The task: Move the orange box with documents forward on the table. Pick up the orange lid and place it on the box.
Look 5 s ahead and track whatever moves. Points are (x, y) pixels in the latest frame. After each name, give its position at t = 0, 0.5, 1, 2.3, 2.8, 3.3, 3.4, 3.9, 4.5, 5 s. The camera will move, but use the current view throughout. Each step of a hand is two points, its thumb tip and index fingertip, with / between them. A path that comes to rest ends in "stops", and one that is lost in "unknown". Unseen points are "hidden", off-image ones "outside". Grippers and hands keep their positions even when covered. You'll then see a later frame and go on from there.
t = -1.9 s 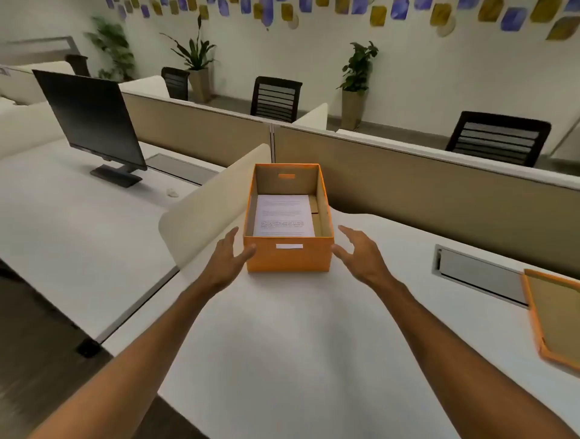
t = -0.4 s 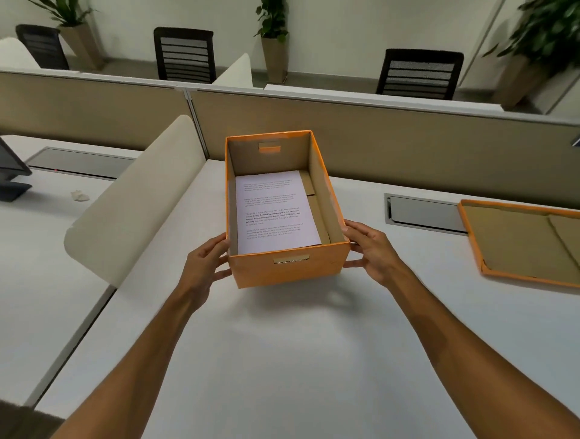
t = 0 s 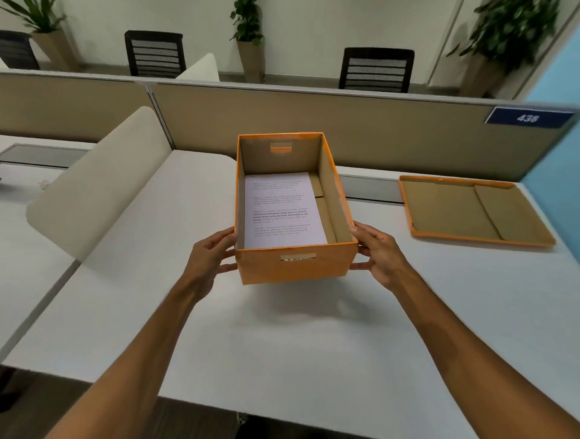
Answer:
orange cardboard box with documents: (293, 210) (342, 251) (350, 293) (328, 285) stops
orange box lid: (473, 211) (473, 211) (473, 211) (473, 211) (473, 211) (473, 211) (473, 211) (473, 210) (471, 209) (480, 199)
left hand: (235, 232)/(238, 227) (282, 278)/(285, 269) (281, 330)/(285, 317) (392, 342)/(380, 300) (532, 305)/(513, 272) (520, 261)/(497, 233) (505, 254)/(481, 228) (452, 235)/(428, 219) (444, 224)/(415, 214) (450, 209)/(424, 203)
right hand: (352, 227)/(347, 222) (420, 295)/(412, 283) (433, 360)/(424, 343) (497, 359)/(492, 340) outside outside outside (549, 244)/(562, 236) (548, 238)/(549, 234) (571, 238)/(575, 229)

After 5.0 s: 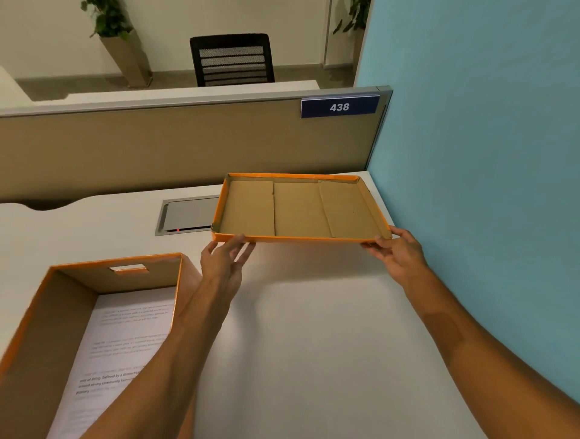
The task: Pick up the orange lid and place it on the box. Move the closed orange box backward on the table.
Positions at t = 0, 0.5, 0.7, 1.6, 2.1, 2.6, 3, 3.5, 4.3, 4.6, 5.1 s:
orange box lid: (300, 209) (283, 225) (264, 242) (65, 276) (22, 266) (71, 346) (84, 376) (101, 371) (105, 372) (107, 369) (129, 362)
left hand: (243, 240)/(225, 233) (211, 272)/(198, 258) (175, 305)/(164, 292) outside outside outside outside outside outside outside outside
right hand: (374, 244)/(382, 230) (377, 282)/(390, 271) (352, 313)/(384, 278) outside outside outside outside outside/(157, 434) outside/(158, 433) outside/(171, 417) (146, 338)/(180, 311)

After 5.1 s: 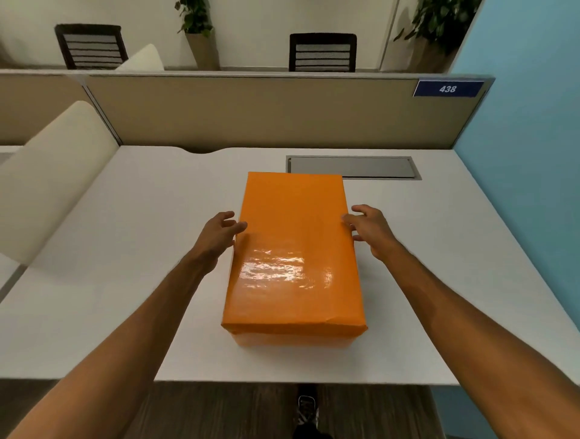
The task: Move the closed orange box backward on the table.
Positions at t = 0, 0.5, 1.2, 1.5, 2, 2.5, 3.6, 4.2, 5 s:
orange cardboard box with documents: (295, 337) (295, 337) (295, 337) (295, 337) (295, 337) (295, 337) (298, 335) (271, 313) (145, 234)
orange box lid: (295, 249) (294, 249) (295, 251) (295, 252) (297, 250) (298, 247) (297, 246) (267, 225) (149, 164)
left hand: (246, 221)/(234, 212) (250, 181)/(248, 194) (248, 181)/(249, 192) (250, 179)/(248, 187) (249, 178)/(248, 188) (247, 192)/(242, 190) (243, 263)/(237, 254) (209, 242)/(206, 233) (97, 179)/(101, 173)
right hand: (343, 214)/(353, 206) (340, 176)/(337, 182) (338, 177)/(338, 183) (336, 176)/(336, 181) (336, 174)/(335, 180) (340, 188)/(345, 190) (353, 261)/(354, 251) (323, 235)/(326, 226) (194, 174)/(207, 171)

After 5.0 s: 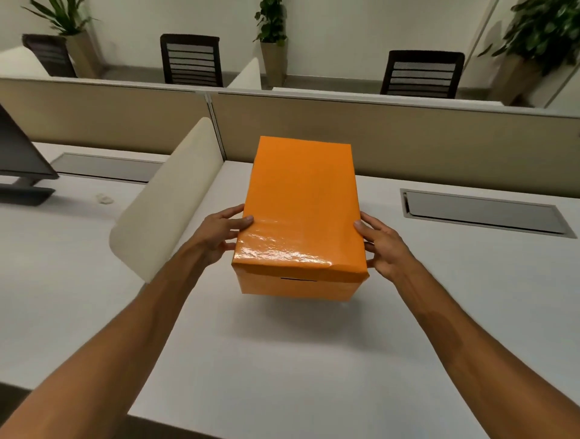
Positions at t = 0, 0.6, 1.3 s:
orange cardboard box with documents: (298, 286) (240, 234) (234, 225)
orange box lid: (303, 204) (253, 177) (247, 170)
left hand: (253, 217)/(247, 207) (209, 184)/(208, 179) (204, 178)/(202, 173)
right hand: (354, 222)/(357, 215) (291, 190)/(299, 187) (285, 181)/(294, 178)

